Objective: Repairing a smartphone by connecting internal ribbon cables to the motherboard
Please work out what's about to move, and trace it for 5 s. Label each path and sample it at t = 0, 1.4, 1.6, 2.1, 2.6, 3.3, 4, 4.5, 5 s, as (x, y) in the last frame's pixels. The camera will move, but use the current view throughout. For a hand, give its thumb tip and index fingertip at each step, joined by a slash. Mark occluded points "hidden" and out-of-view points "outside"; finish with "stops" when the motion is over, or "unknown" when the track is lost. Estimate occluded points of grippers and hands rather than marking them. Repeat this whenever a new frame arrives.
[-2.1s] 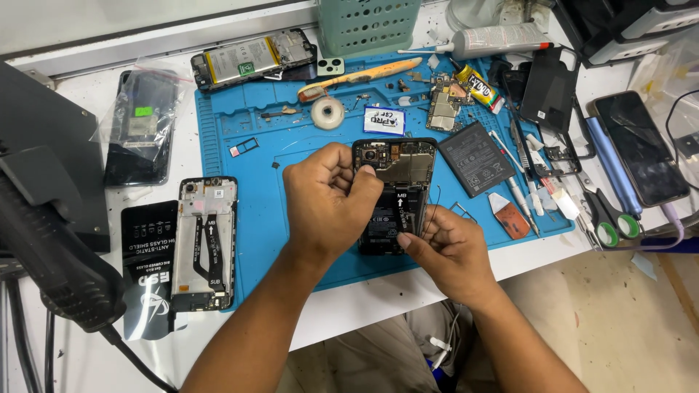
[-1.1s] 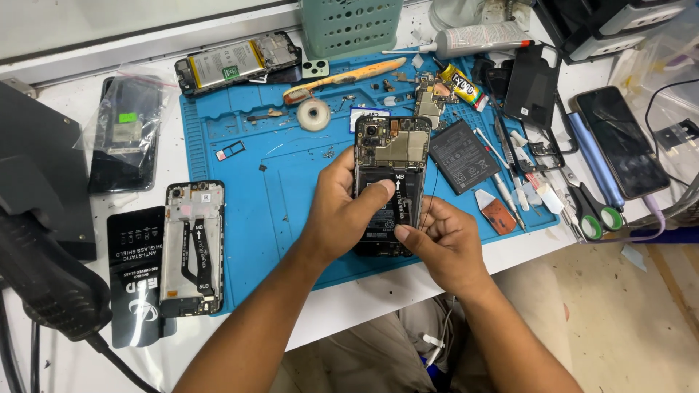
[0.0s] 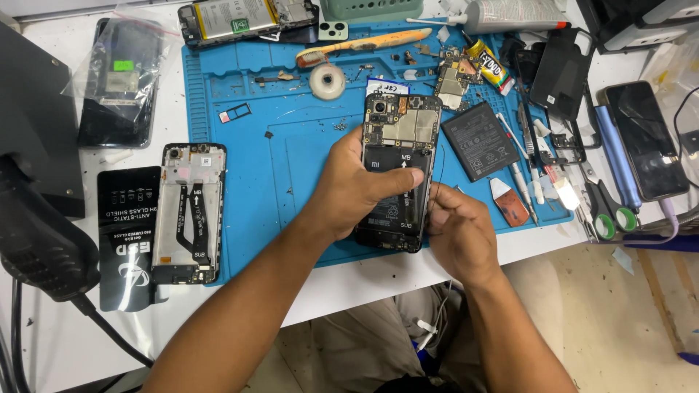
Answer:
opened smartphone with exposed motherboard and black battery: (396, 172) (387, 165) (388, 163) (389, 160) (393, 161) (399, 159) (388, 167) stops
left hand: (419, 173)/(408, 136) (407, 171)/(396, 134) (407, 169)/(395, 125) (413, 167)/(399, 120) (415, 169)/(401, 125) (421, 171)/(409, 128) (409, 171)/(396, 133) stops
right hand: (433, 217)/(406, 192) (419, 236)/(405, 179) (419, 237)/(404, 178) (423, 239)/(412, 177) (424, 237)/(417, 175) (428, 236)/(425, 173) (421, 242)/(403, 178) (419, 242)/(406, 180) (421, 232)/(407, 186)

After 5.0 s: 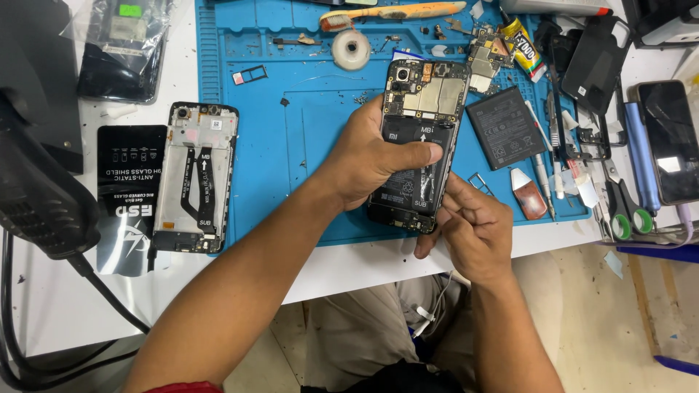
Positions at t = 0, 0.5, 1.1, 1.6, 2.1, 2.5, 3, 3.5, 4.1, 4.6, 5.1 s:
opened smartphone with exposed motherboard and black battery: (415, 147) (418, 149) (420, 155) (422, 158) (421, 158) (420, 162) (421, 168) (420, 172) (420, 176) (420, 176) (424, 182)
left hand: (437, 152)/(428, 109) (440, 157)/(433, 112) (442, 162)/(437, 116) (445, 167)/(440, 121) (446, 169)/(443, 123) (442, 172)/(445, 125) (450, 144)/(448, 138) (462, 141)/(452, 146) (453, 149)/(446, 151) (458, 148)/(452, 150) (470, 160)/(464, 157)
right hand: (442, 217)/(431, 168) (440, 210)/(426, 187) (446, 204)/(428, 199) (450, 194)/(436, 209) (459, 181)/(444, 201) (460, 177)/(454, 189) (461, 180)/(462, 174) (457, 186)/(458, 174) (465, 186)/(460, 179) (467, 184)/(466, 174) (471, 188)/(465, 179)

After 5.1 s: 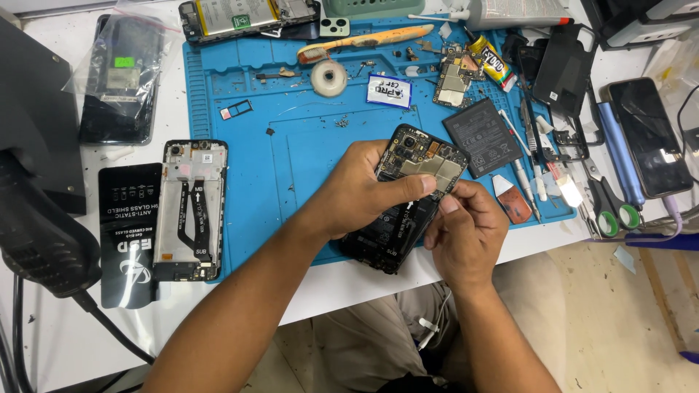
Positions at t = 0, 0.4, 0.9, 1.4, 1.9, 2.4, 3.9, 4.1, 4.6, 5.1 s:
left hand: (437, 178)/(433, 174) (437, 185)/(433, 182) (436, 185)/(432, 184) (439, 186)/(434, 182) (437, 187)/(432, 184) (436, 185)/(431, 182) (421, 169)/(419, 168) (426, 170)/(425, 169) (440, 183)/(436, 178) (439, 183)/(432, 182)
right hand: (448, 201)/(443, 193) (451, 207)/(445, 202) (449, 207)/(443, 205) (450, 208)/(444, 205) (451, 209)/(444, 206) (456, 211)/(445, 203) (427, 210)/(433, 177) (436, 206)/(435, 183) (456, 207)/(439, 195) (455, 210)/(441, 205)

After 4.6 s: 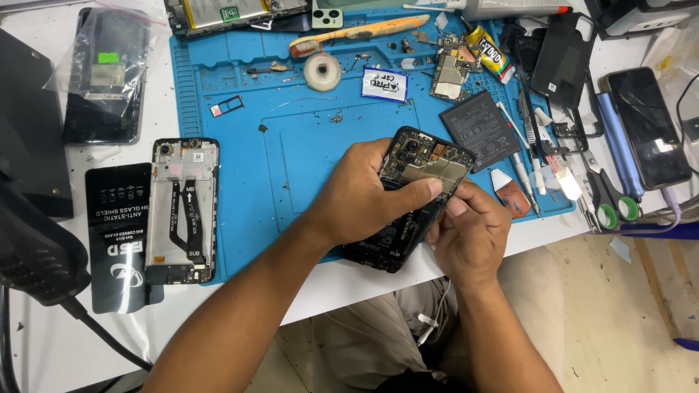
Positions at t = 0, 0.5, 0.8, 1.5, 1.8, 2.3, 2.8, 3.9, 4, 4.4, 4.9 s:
right hand: (455, 203)/(437, 191) (454, 206)/(439, 201) (454, 206)/(439, 199) (454, 205)/(441, 199) (453, 204)/(439, 200) (451, 202)/(439, 201) (451, 200)/(441, 206) (454, 205)/(442, 204) (452, 202)/(440, 202) (454, 201)/(440, 201) (443, 207)/(430, 184)

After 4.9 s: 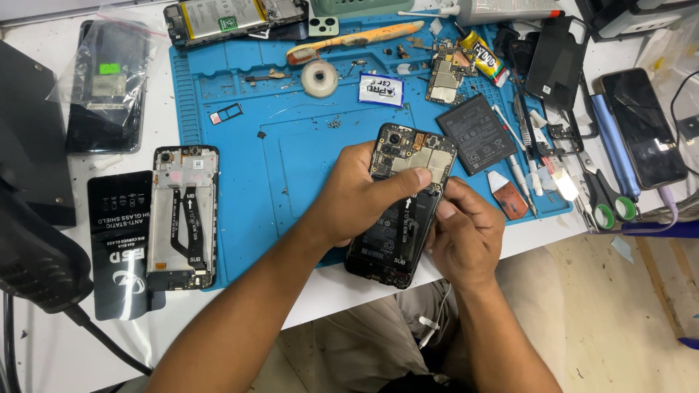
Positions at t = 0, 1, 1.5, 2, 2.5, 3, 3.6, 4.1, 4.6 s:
opened smartphone with exposed motherboard and black battery: (399, 206) (387, 193) (391, 200) (393, 212) (393, 210) (390, 190) stops
left hand: (431, 171)/(430, 173) (410, 153)/(406, 156) (422, 166)/(416, 164) (433, 184)/(430, 180) (429, 183)/(429, 179) (416, 148)/(412, 152) (419, 169)/(419, 148) (415, 168)/(415, 151) (419, 172)/(415, 153)
right hand: (439, 209)/(426, 187) (415, 239)/(420, 158) (425, 233)/(424, 183) (436, 217)/(433, 214) (438, 210)/(434, 213) (406, 219)/(420, 168) (404, 223)/(422, 166) stops

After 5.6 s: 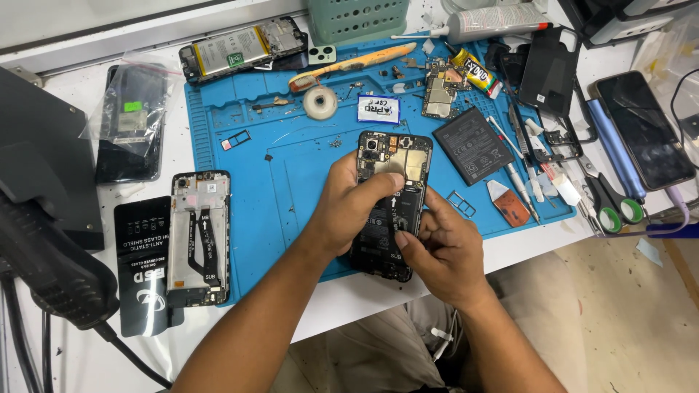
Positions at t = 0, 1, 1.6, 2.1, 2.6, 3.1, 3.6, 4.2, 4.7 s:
opened smartphone with exposed motherboard and black battery: (390, 206) (388, 207) (390, 208) (387, 205) (406, 193) (417, 194) (397, 194) stops
left hand: (403, 178)/(404, 168) (411, 186)/(408, 165) (408, 185)/(407, 166) (402, 177)/(400, 160) (393, 162)/(411, 155) (392, 172)/(378, 197) (402, 163)/(405, 174) (403, 163)/(400, 177) (418, 173)/(413, 160)
right hand: (401, 233)/(415, 180) (398, 234)/(412, 183) (401, 234)/(413, 182) (400, 236)/(410, 184) (429, 212)/(429, 166) (439, 208)/(435, 163) (415, 223)/(417, 178) (411, 222)/(413, 176) (410, 226)/(413, 182)

